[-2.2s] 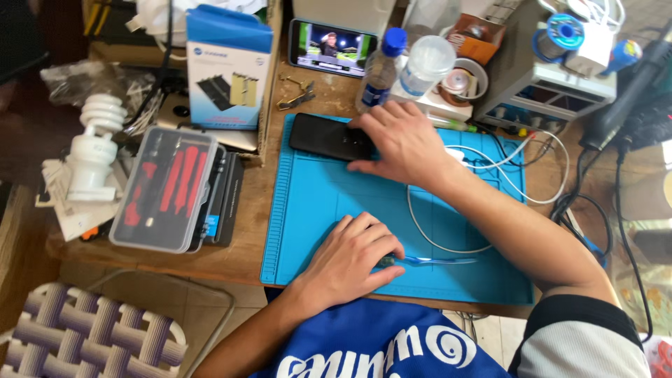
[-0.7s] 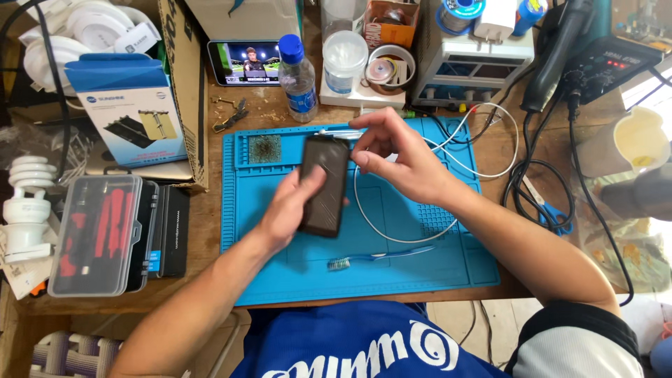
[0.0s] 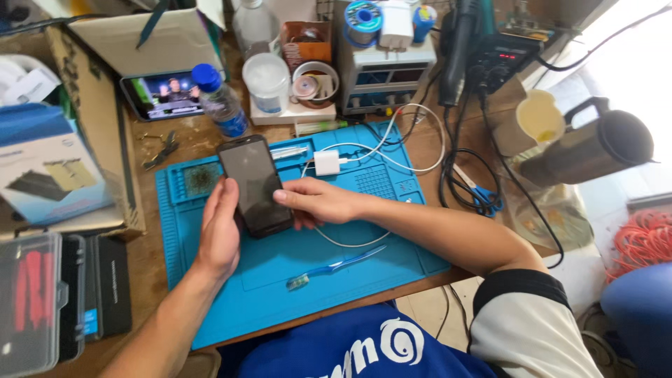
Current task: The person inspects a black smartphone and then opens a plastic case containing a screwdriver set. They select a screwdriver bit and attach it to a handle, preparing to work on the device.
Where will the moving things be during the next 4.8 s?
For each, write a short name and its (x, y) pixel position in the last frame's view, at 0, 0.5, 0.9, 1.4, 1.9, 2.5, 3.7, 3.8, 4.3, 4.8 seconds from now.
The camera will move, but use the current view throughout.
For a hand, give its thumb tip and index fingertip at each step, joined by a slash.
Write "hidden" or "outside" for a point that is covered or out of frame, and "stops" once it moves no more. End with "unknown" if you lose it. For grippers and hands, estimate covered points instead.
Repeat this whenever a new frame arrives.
black smartphone: (255, 186) (257, 196) (266, 215) (273, 225) (277, 224) (272, 222) (265, 235) (264, 235) (267, 240) (269, 239)
left hand: (237, 170)/(232, 170) (212, 176)/(234, 162) (223, 177)/(242, 185) (243, 185)/(255, 185) (249, 193)/(252, 177) (239, 187)/(250, 178) (252, 191)/(266, 181) (252, 191)/(268, 183) (263, 210)/(268, 183) (270, 208)/(263, 186)
right hand: (277, 194)/(289, 215) (279, 210)/(288, 223) (282, 227)/(298, 236) (281, 232)/(294, 233) (290, 186)/(293, 212) (284, 190)/(285, 210) (279, 219)/(277, 224) (279, 219)/(277, 224) (275, 218)/(278, 220) (277, 216)/(267, 207)

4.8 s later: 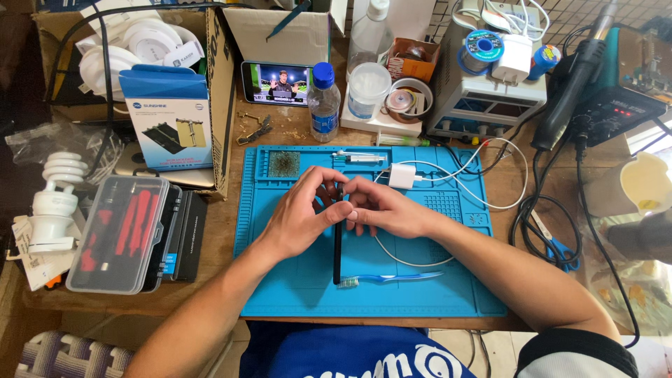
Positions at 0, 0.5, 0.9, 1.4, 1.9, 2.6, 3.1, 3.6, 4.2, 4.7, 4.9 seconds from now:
black smartphone: (338, 235) (339, 229) (338, 216) (347, 200) (345, 201) (349, 203) (339, 203) (340, 212) (335, 197) (334, 190) (335, 183)
left hand: (353, 207)/(345, 185) (353, 222)/(335, 180) (359, 236)/(329, 178) (358, 213)/(335, 158) (349, 213)/(332, 156) (344, 203)/(352, 159) (342, 189)/(317, 177) (337, 180)/(322, 203) (295, 159)/(300, 189) (290, 158)/(305, 180) (313, 196)/(324, 170)
right hand: (348, 216)/(339, 205) (346, 260)/(334, 197) (342, 257)/(333, 210) (341, 230)/(337, 201) (345, 232)/(350, 204) (336, 237)/(353, 201) (349, 209)/(349, 221) (351, 203)/(372, 218) (363, 201)/(369, 236) (364, 200)/(371, 236) (365, 205)/(353, 240)

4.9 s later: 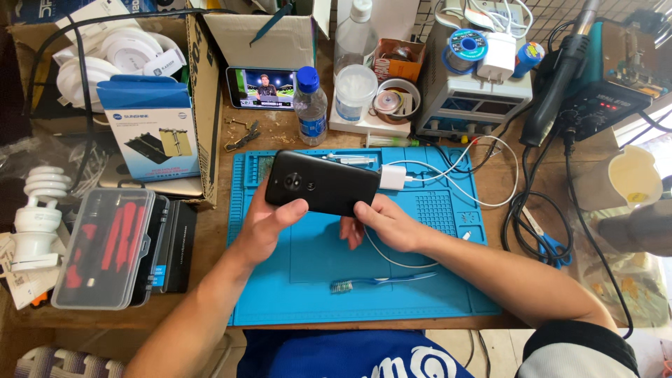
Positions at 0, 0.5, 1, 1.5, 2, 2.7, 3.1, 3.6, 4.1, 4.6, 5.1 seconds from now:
black smartphone: (321, 185) (309, 214) (298, 197) (311, 205) (347, 222) (328, 228) (319, 241) (317, 237) (305, 253) (311, 249) (295, 246)
plastic tool case with clear lid: (105, 249) (105, 249) (105, 249) (105, 249) (105, 249) (105, 249) (105, 249) (105, 249) (105, 249) (113, 244) (150, 245)
left hand: (299, 199)/(310, 172) (280, 174)/(336, 170) (281, 176)/(320, 157) (286, 176)/(344, 174) (316, 201)/(328, 188) (334, 213)/(336, 200) (332, 233)/(329, 218) (315, 238)/(305, 222) (172, 295)/(177, 285) (125, 278)/(74, 278) (162, 277)/(135, 288)
right hand: (353, 206)/(342, 241) (338, 247)/(331, 265) (329, 238)/(329, 253) (333, 239)/(326, 217) (357, 211)/(363, 206) (356, 214)/(355, 219) (351, 232)/(350, 232) (353, 249)/(351, 207) (333, 261)/(322, 235) (330, 265)/(327, 229) (316, 265)/(305, 223)

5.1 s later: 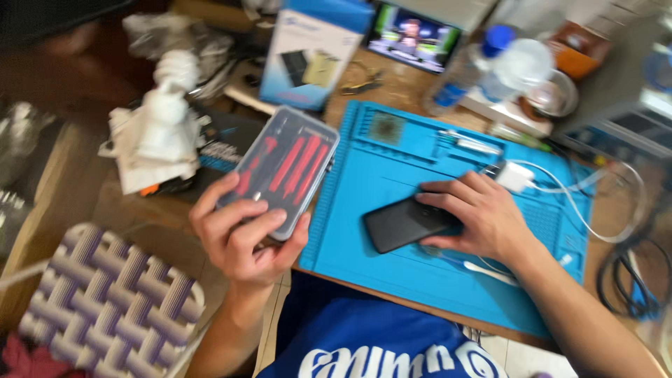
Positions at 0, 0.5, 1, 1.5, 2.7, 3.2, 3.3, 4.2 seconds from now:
black smartphone: (412, 219) (449, 220) (444, 208) (448, 202) stops
plastic tool case with clear lid: (280, 174) (366, 201) (377, 216) (373, 217) (372, 215) stops
red and black screwdriver handle: (256, 163) (256, 163) (256, 163) (256, 163) (256, 163) (256, 163) (256, 163) (355, 210)
left hand: (304, 214)/(278, 217) (389, 239)/(368, 235) (373, 246)/(341, 200) (369, 244)/(356, 197) (390, 279)/(361, 191) (334, 239)/(299, 185) (338, 239)/(304, 183) (330, 243)/(306, 184)
right hand: (419, 244)/(419, 198) (471, 235)/(462, 197) (467, 217)/(456, 199) (414, 238)/(412, 163) (396, 222)/(405, 165) (388, 232)/(394, 179) (363, 254)/(370, 180) (337, 256)/(339, 193)

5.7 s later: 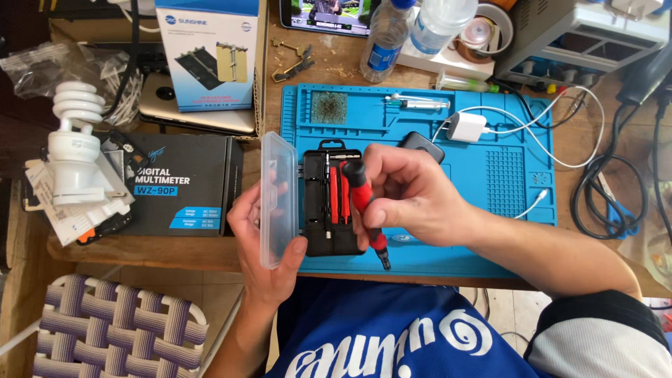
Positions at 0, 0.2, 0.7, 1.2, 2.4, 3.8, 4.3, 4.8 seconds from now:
plastic tool case with clear lid: (330, 202) (332, 201) (337, 201) (341, 198) (339, 199) (338, 199) (343, 202) (343, 203)
red and black screwdriver handle: (366, 212) (382, 220) (431, 181) (446, 213) (444, 220) (459, 193) stops
red plastic pry tool: (334, 194) (334, 194) (334, 194) (334, 194) (334, 194) (338, 200) (335, 201) (405, 235)
left hand: (302, 243)/(259, 188) (305, 242)/(260, 187) (317, 238)/(263, 187) (322, 235)/(271, 186) stops
right hand: (370, 218)/(374, 199) (392, 217)/(385, 207) (449, 157)/(403, 190) (441, 216)/(434, 207) (414, 220)/(422, 202) (341, 224)/(345, 171) (338, 221)/(346, 176) (401, 249)/(412, 239)

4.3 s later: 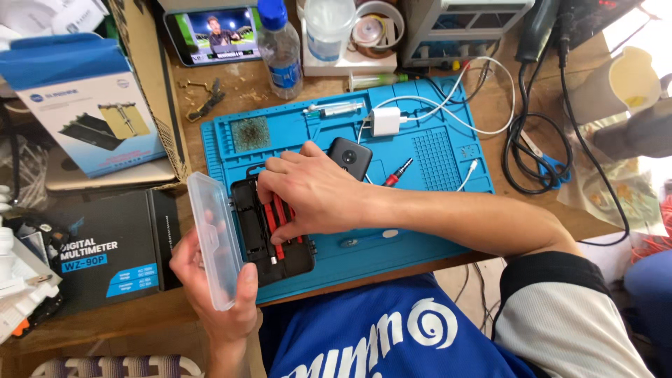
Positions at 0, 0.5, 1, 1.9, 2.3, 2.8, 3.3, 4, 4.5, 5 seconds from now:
red plastic pry tool: (273, 226) (334, 247) (408, 191) (412, 190) (430, 189) (431, 193) (432, 197) (417, 204) (414, 197) (411, 191)
left hand: (250, 270)/(199, 233) (248, 271)/(197, 234) (256, 271)/(188, 247) (257, 265)/(196, 241) (257, 267)/(196, 240) (253, 280)/(180, 245) (235, 322)/(171, 264) (276, 340)/(241, 271) (308, 277)/(251, 239) (246, 305)/(196, 288)
right hand: (276, 246)/(272, 201) (326, 263)/(335, 251) (403, 198)/(409, 182) (416, 193)/(415, 180) (435, 184)/(416, 197) (423, 195)/(417, 212) (412, 193)/(412, 207) (427, 202)/(401, 204) (417, 204)/(401, 204) (422, 184)/(411, 187)

